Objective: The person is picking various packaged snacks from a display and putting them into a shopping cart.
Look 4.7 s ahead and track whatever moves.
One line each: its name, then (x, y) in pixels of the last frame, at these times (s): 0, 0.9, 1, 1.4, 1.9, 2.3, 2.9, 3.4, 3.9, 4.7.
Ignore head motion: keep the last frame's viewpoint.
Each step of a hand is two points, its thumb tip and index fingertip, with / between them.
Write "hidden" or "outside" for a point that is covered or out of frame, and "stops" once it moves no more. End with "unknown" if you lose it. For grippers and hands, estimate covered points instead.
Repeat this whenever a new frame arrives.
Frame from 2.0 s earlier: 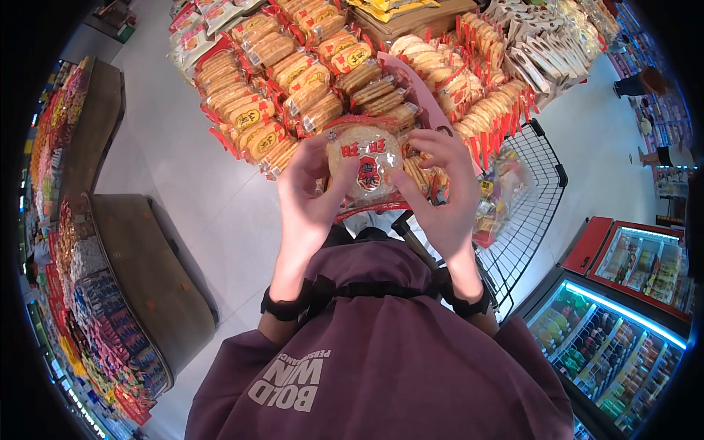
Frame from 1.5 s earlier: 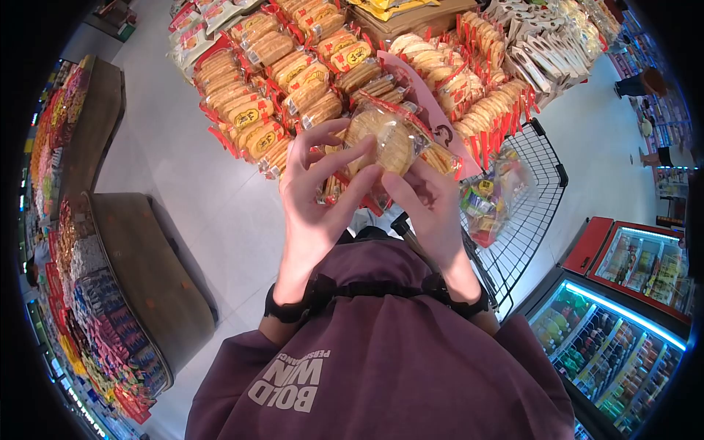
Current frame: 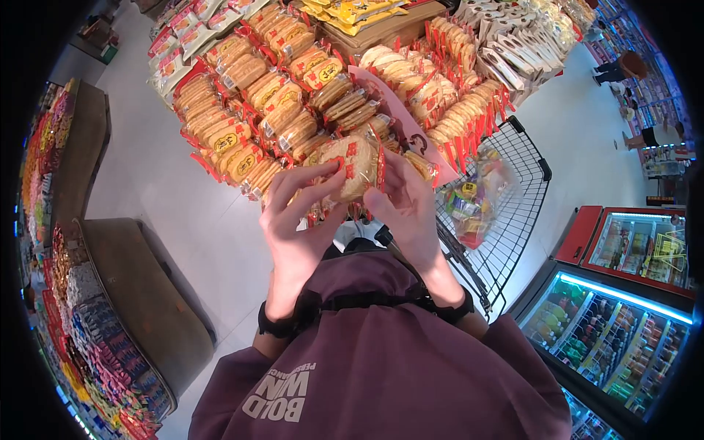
round rice cracker pack with red edges: (361, 165) (437, 99) (430, 97) (445, 86) (419, 94) stops
round rice cracker pack with red edges: (345, 168) (364, 197) (359, 199) (343, 199) (354, 197) (357, 186) (444, 106) (428, 105) stops
left hand: (339, 201)/(341, 176) (358, 205)/(342, 186) (352, 209)/(335, 191) (338, 210)/(323, 195) (348, 208)/(332, 194) (357, 197)/(343, 177) (327, 188)/(327, 179) (331, 197)/(334, 191) (334, 196)/(337, 190) (342, 213)/(345, 208)
right hand: (361, 193)/(369, 144) (445, 98)/(434, 74) (436, 92)/(421, 74) (456, 84)/(459, 69) (435, 88)/(447, 91) (417, 113)/(419, 94) (455, 105)/(456, 90) (435, 107)/(452, 92) (434, 108)/(435, 107) (479, 130)/(466, 123)

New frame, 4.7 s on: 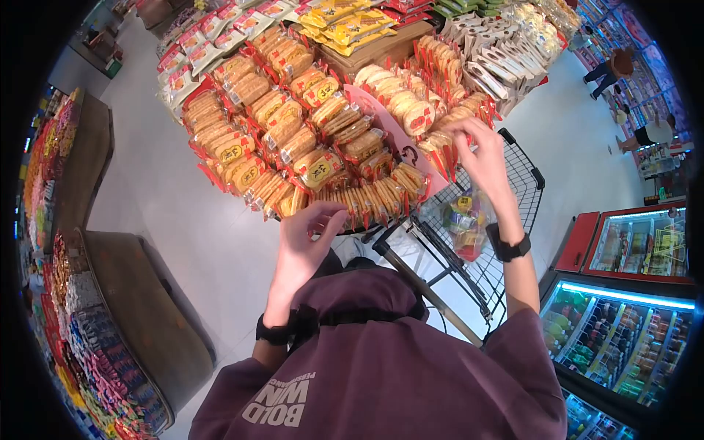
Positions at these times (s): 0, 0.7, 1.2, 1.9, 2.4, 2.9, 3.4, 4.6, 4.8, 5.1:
white Franzzi cookie pack: hidden hidden hidden hidden hidden hidden hidden (305, 307) (293, 308) (274, 306)
clear plastic bag of snacks: (475, 203) (475, 203) (475, 203) (480, 205) (477, 203) (474, 200) (466, 216) stops
left hand: (339, 216)/(342, 212) (319, 291)/(328, 286) (359, 316)/(364, 305) (380, 280)/(373, 277) (378, 275)/(375, 273) (379, 272)/(375, 270) (381, 277)/(374, 275) (313, 315)/(315, 302) (285, 313)/(282, 299) (265, 313)/(262, 296)
right hand: (464, 135)/(452, 129) (391, 272)/(403, 269) (378, 289)/(387, 279) (467, 227)/(467, 229) (468, 216)/(480, 206) (465, 218)/(473, 214) (462, 250)/(460, 244) (306, 314)/(311, 299) (298, 301)/(299, 286) (327, 186)/(305, 174)

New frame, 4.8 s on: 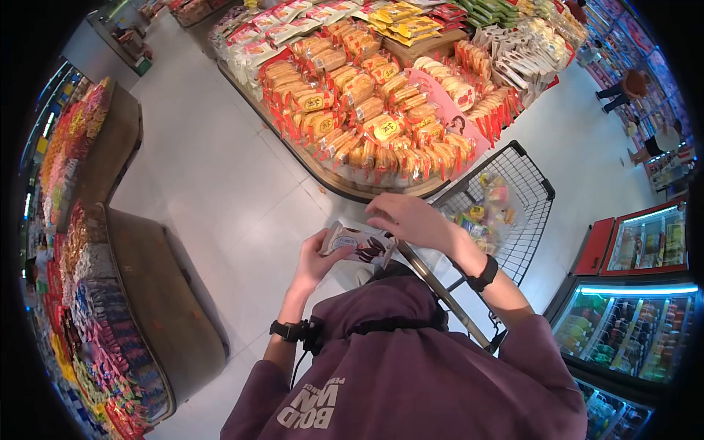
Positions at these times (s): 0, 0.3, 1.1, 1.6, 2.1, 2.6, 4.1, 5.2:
white Franzzi cookie pack: (359, 245) (343, 237) (357, 161) (324, 169) (292, 185) (287, 180) (303, 174) (298, 174)
oblong senbei pack with yellow label: (385, 129) (385, 129) (375, 121) stops
oblong senbei pack with yellow label: hidden hidden hidden hidden (354, 96) (339, 94) (357, 87) (353, 90)
left hand: (350, 249)/(347, 237) (333, 243)/(330, 227) (347, 161)/(348, 149) (313, 169)/(313, 156) (280, 187)/(279, 174) (276, 182)/(275, 170) (291, 176)/(291, 163) (288, 175)/(287, 163)
right hand: (374, 222)/(374, 211) (399, 134)/(383, 120) (388, 125)/(379, 108) (384, 113)/(379, 97) (367, 96)/(351, 86) (333, 124)/(335, 95) (359, 101)/(365, 86) (365, 94)/(360, 81)

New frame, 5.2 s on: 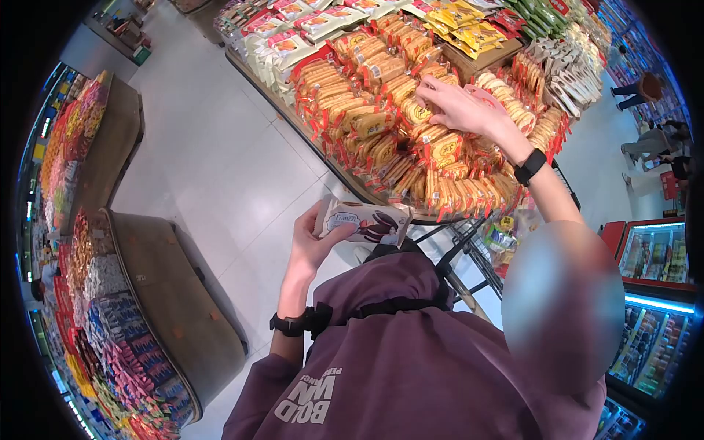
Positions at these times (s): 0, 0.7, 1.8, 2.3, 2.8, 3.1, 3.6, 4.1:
white Franzzi cookie pack: (364, 223) (352, 208) (360, 207) (346, 205) (363, 200) (376, 180) (400, 109) (381, 89)
left hand: (353, 227)/(348, 206) (339, 211)/(335, 196) (343, 226)/(335, 198) (328, 209)/(322, 184) (348, 212)/(333, 177) (365, 205)/(344, 155) (384, 107)/(337, 80) (344, 61)/(347, 78)
right hand: (432, 118)/(430, 103) (447, 150)/(453, 143) (382, 220)/(379, 192) (382, 225)/(380, 172) (409, 213)/(402, 174) (415, 210)/(416, 153) (422, 136)/(436, 92) (397, 96)/(406, 97)

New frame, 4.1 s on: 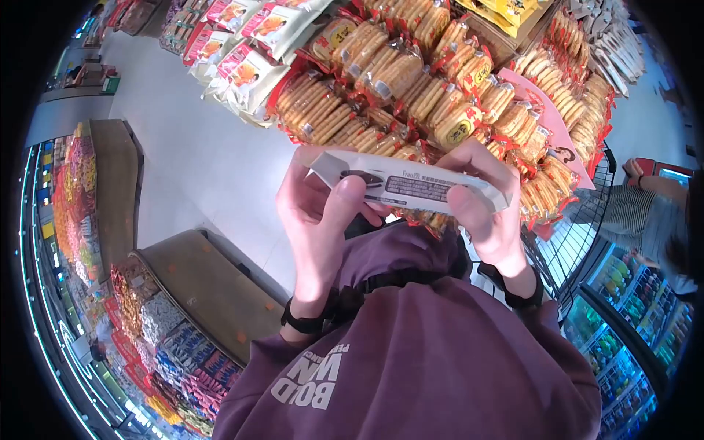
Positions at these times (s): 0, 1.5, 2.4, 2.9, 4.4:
white Franzzi cookie pack: (407, 185) (314, 94) outside outside hidden
left hand: (337, 169)/(348, 150) (292, 148)/(267, 103) (277, 159)/(273, 137) (294, 162)/(290, 140) (457, 322)/(461, 318)
right hand: (433, 196)/(443, 178) (363, 98)/(312, 62) outside outside (525, 269)/(526, 266)

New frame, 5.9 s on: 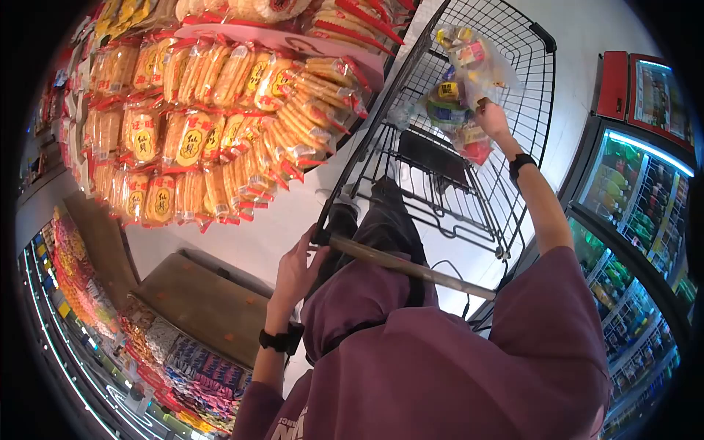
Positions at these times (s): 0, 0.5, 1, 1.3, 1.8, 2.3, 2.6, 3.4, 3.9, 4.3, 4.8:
yellow wafer roll pack: hidden hidden hidden hidden (255, 272) (167, 324) (154, 326) (118, 294) (98, 247) (78, 263) (86, 264)
clear plastic bag of snacks: (480, 66) (475, 61) (476, 60) (473, 85) stops
left hand: (325, 249)/(315, 227) (328, 244)/(315, 224) (329, 244)/(316, 221) (328, 242)/(315, 223) (259, 326)/(260, 289) (172, 331)/(165, 309) (139, 322)/(134, 306) (120, 287)/(104, 291) (101, 257)/(94, 236) (89, 275)/(70, 263) (90, 282)/(76, 251)
right hand: (477, 107)/(479, 103) (474, 74)/(480, 74) (477, 86)/(476, 87) (474, 129)/(476, 131) (306, 300)/(293, 302) (184, 331)/(161, 329) (168, 337)/(151, 319) (122, 285)/(97, 274) (108, 260)/(91, 228) (89, 289)/(81, 246) (84, 272)/(82, 229)

